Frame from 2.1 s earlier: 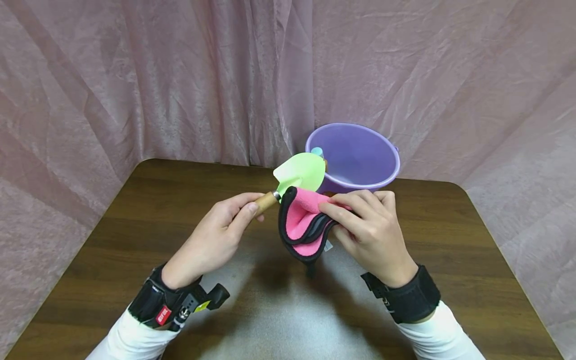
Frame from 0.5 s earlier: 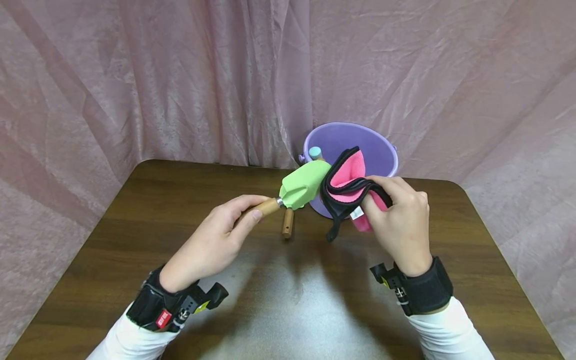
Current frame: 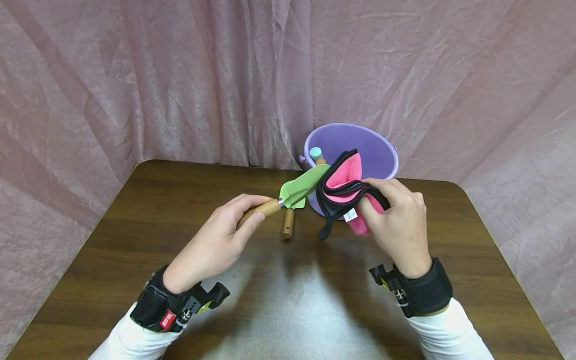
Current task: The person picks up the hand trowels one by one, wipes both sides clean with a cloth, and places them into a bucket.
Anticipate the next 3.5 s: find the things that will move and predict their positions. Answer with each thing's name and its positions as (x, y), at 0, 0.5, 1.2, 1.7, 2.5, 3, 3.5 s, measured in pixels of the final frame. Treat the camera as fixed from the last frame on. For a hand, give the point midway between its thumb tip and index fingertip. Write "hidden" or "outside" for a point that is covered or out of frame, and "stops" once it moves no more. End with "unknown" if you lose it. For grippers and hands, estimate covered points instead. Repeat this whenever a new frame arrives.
pink cloth with black trim: (345, 188) (331, 201) (316, 218) (323, 225) (338, 204) (343, 200) (338, 207)
pointed green trowel with wooden handle: (288, 199) (287, 199) (290, 202) (285, 207) (268, 200) (262, 197) (261, 194)
left hand: (268, 208) (268, 209) (268, 211) (261, 213) (243, 205) (239, 203) (237, 199)
right hand: (358, 187) (342, 197) (329, 210) (334, 208) (352, 197) (358, 195) (352, 202)

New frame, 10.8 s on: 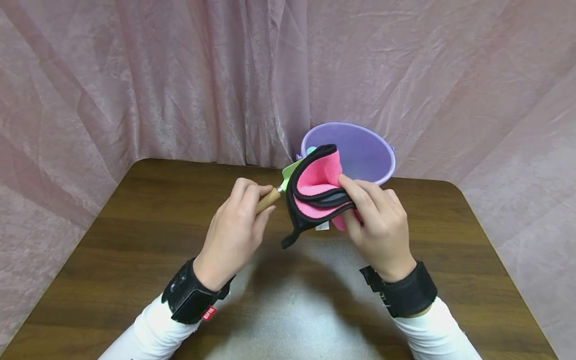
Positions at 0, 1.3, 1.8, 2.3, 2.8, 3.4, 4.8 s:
pink cloth with black trim: (319, 190) (330, 185) (345, 177) (341, 179) (322, 191) (309, 205) (333, 190)
rounded green trowel with wooden handle: (284, 185) (291, 191) (287, 186) (289, 189) (291, 195) (330, 181) (289, 190)
left hand: (270, 198) (271, 202) (266, 199) (270, 203) (276, 207) (277, 209) (270, 200)
right hand: (341, 188) (351, 182) (365, 176) (360, 178) (344, 188) (332, 199) (359, 184)

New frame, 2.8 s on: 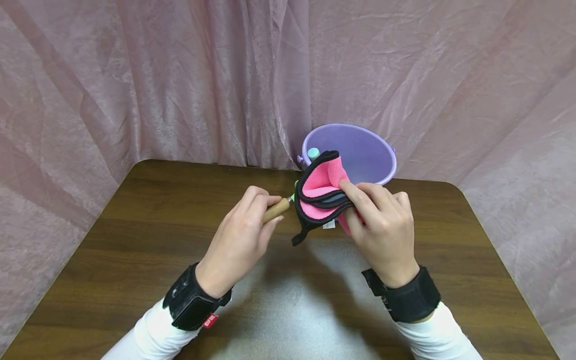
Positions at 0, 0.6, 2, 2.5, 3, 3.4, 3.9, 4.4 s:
pink cloth with black trim: (323, 193) (311, 208) (335, 192) (334, 192) (318, 204) (315, 210) stops
rounded green trowel with wooden handle: (292, 197) (332, 183) (291, 192) (290, 191) (290, 194) (283, 203) (279, 206) (285, 200)
right hand: (345, 190) (333, 201) (360, 186) (356, 186) (342, 197) (333, 203) (328, 208) (334, 204)

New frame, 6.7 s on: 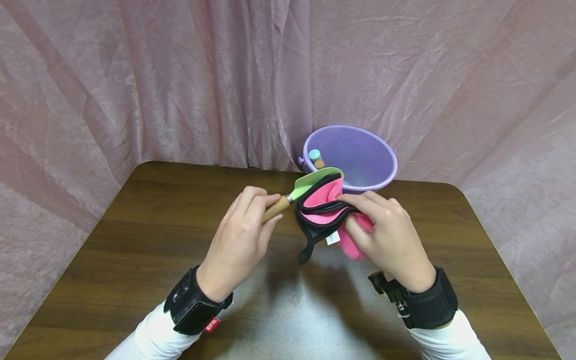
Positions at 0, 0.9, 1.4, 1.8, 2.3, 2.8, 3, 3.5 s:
pink cloth with black trim: (324, 209) (316, 226) (317, 222) (325, 211) (335, 202) (347, 189) (352, 183) (359, 178)
right hand: (341, 206) (324, 218) (329, 215) (340, 206) (351, 195) (367, 184) (373, 180) (378, 178)

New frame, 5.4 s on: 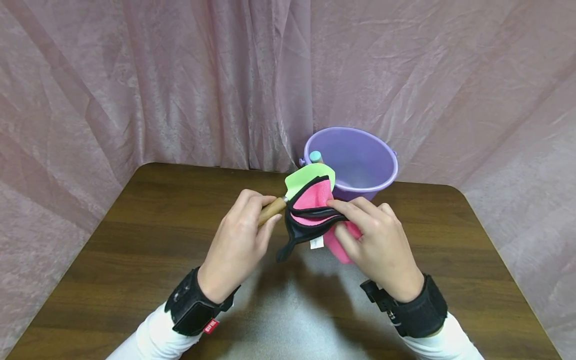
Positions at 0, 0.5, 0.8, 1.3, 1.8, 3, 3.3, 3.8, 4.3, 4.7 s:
pink cloth with black trim: (315, 212) (313, 217) (314, 213) (327, 198) (343, 185) (335, 193) (326, 200) (311, 211) (305, 218) (310, 217)
rounded green trowel with wooden handle: (289, 195) (281, 217) (337, 190) (295, 215) (302, 204) (293, 195) (290, 193) (285, 189) (282, 189) (277, 208)
left hand: (275, 208) (282, 217) (283, 221) (287, 218) (283, 214) (274, 208) (273, 206) (269, 203) (269, 204) (277, 212)
right hand: (332, 212) (329, 212) (332, 207) (347, 195) (363, 186) (354, 192) (347, 197) (332, 207) (331, 209) (337, 205)

